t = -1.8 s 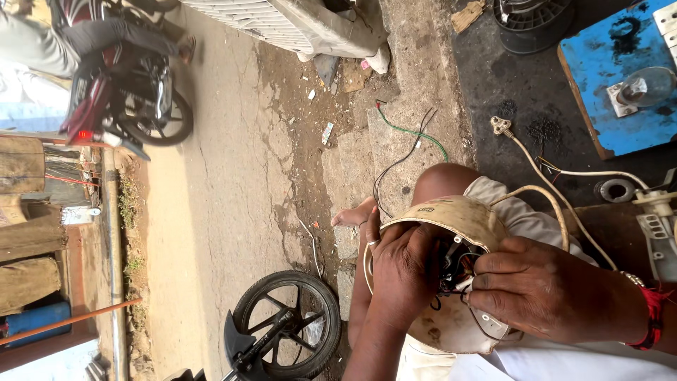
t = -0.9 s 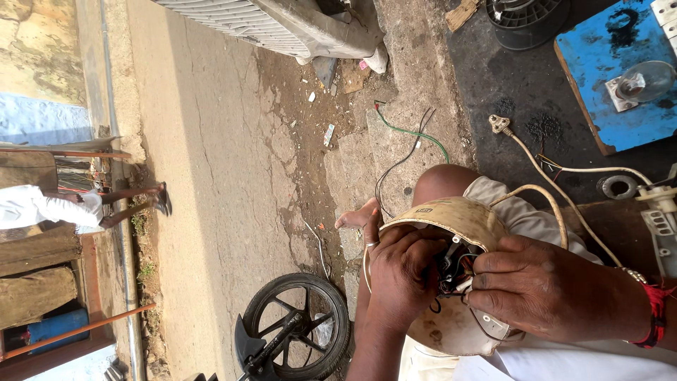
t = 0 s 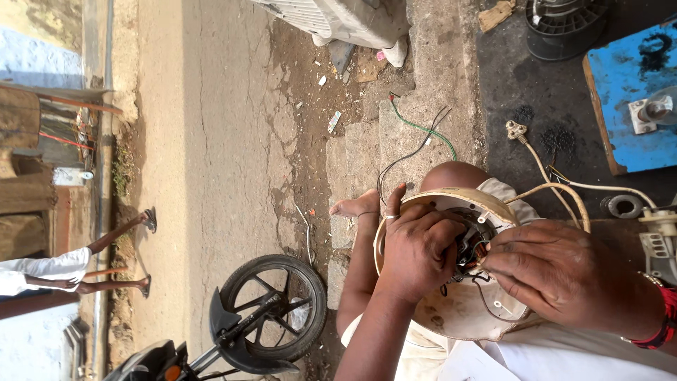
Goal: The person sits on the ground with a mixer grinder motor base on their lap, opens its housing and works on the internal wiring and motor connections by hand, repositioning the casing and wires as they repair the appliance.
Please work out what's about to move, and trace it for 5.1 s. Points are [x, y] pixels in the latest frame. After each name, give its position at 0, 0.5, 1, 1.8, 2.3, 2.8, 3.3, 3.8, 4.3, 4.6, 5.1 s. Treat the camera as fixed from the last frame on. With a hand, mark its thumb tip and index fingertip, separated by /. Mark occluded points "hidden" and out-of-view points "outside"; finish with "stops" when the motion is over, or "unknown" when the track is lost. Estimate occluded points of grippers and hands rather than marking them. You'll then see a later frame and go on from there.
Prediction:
cream mixer grinder motor base: [455, 265] [479, 255] [484, 249] [464, 264] [469, 264] [473, 266] [477, 264] [474, 265] [473, 267] [474, 266] [468, 268]
left hand: [453, 235]/[461, 230] [478, 229]/[476, 227] [479, 222]/[484, 217] [466, 238]/[464, 225] [478, 232]/[473, 211] [479, 229]/[475, 207] [486, 231]/[479, 197] [481, 237]/[473, 206] [479, 234]/[472, 219] [480, 230]/[473, 231] [479, 234]/[471, 237]
right hand: [497, 281]/[489, 259] [559, 227]/[543, 225] [600, 204]/[583, 206] [515, 262]/[507, 246] [497, 235]/[488, 221] [489, 229]/[484, 214] [492, 225]/[484, 210] [494, 226]/[488, 216] [492, 229]/[485, 215] [494, 233]/[488, 217] [494, 245]/[485, 225]

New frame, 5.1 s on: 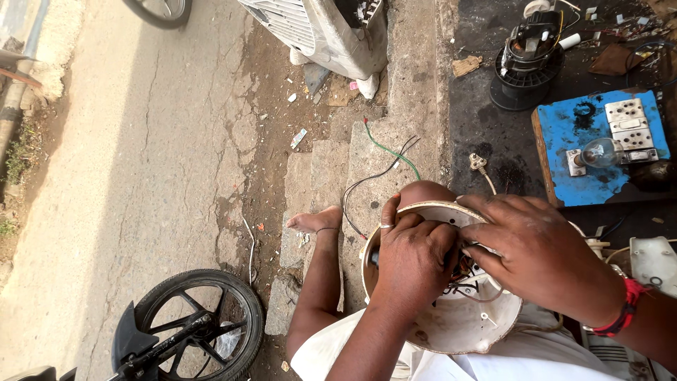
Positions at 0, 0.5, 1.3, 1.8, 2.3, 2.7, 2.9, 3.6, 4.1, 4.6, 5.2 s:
cream mixer grinder motor base: [442, 276] [446, 283] [449, 296] [449, 295] [448, 295] [451, 295] [461, 297] [468, 297] [466, 297] [456, 295] [449, 294]
left hand: [454, 243]/[446, 246] [456, 265]/[457, 254] [463, 298]/[465, 278] [461, 308]/[459, 286] [464, 313]/[457, 281] [469, 314]/[460, 281] [477, 304]/[466, 280] [488, 321]/[473, 287] [487, 315]/[471, 287] [482, 314]/[465, 268] [466, 282]/[454, 261]
right hand: [470, 254]/[463, 233] [490, 259]/[482, 241] [491, 308]/[490, 287] [495, 316]/[491, 296] [496, 323]/[493, 303] [499, 329]/[493, 305] [518, 338]/[511, 311] [541, 333]/[536, 314] [541, 336]/[531, 312] [516, 325]/[510, 301] [492, 291]/[488, 270]

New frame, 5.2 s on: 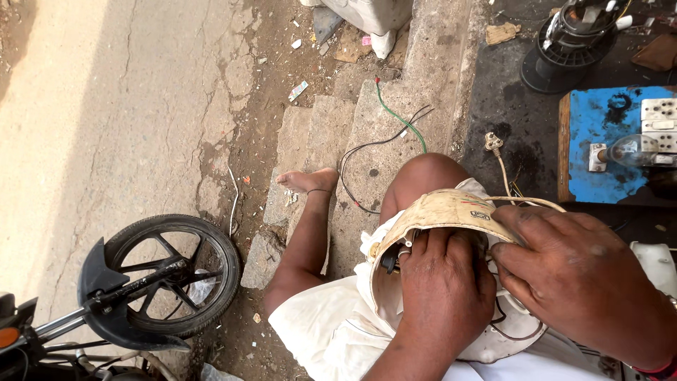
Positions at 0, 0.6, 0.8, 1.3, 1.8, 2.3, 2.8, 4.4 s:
left hand: [479, 266]/[469, 242] [471, 273]/[462, 242] [471, 271]/[462, 240] [472, 264]/[461, 237] [474, 258]/[468, 238] [472, 255]/[473, 240] [466, 251]/[464, 230] [465, 230]/[466, 221]
right hand: [504, 278]/[505, 257] [496, 284]/[500, 267] [497, 284]/[498, 268] [494, 271]/[496, 255] [497, 258]/[493, 243] [501, 255]/[495, 231] [492, 247]/[488, 227] [486, 234]/[483, 218]

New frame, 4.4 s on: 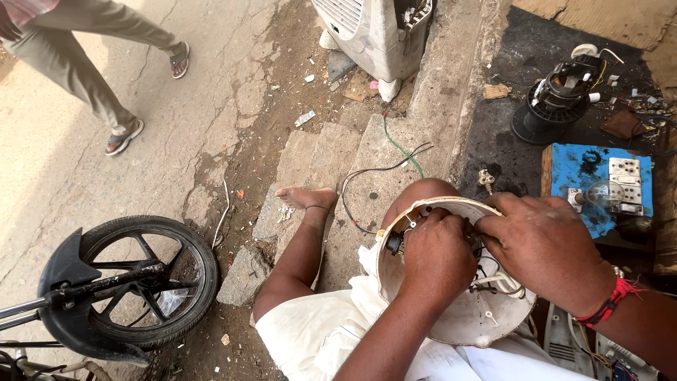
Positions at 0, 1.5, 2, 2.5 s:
cream mixer grinder motor base: [456, 271] hidden hidden [441, 242]

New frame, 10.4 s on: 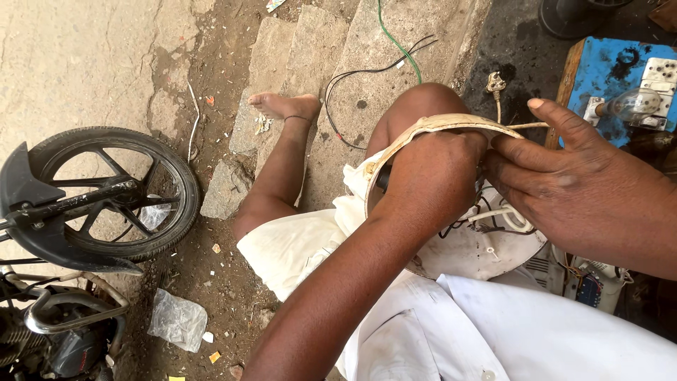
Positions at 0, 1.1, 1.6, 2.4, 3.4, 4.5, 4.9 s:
cream mixer grinder motor base: [455, 199] [454, 196] [453, 196] [449, 194] [439, 190] stops
left hand: [464, 172]/[473, 156] [462, 171]/[470, 152] [461, 173]/[468, 157] [463, 176]/[471, 162] [442, 174]/[470, 151] [425, 169]/[451, 153] [427, 176]/[450, 157]
right hand: [540, 196]/[511, 179] [533, 199]/[500, 179] [534, 198]/[499, 177] [532, 223]/[492, 206] [500, 192]/[517, 148] [494, 194]/[506, 151] [494, 194]/[503, 154]

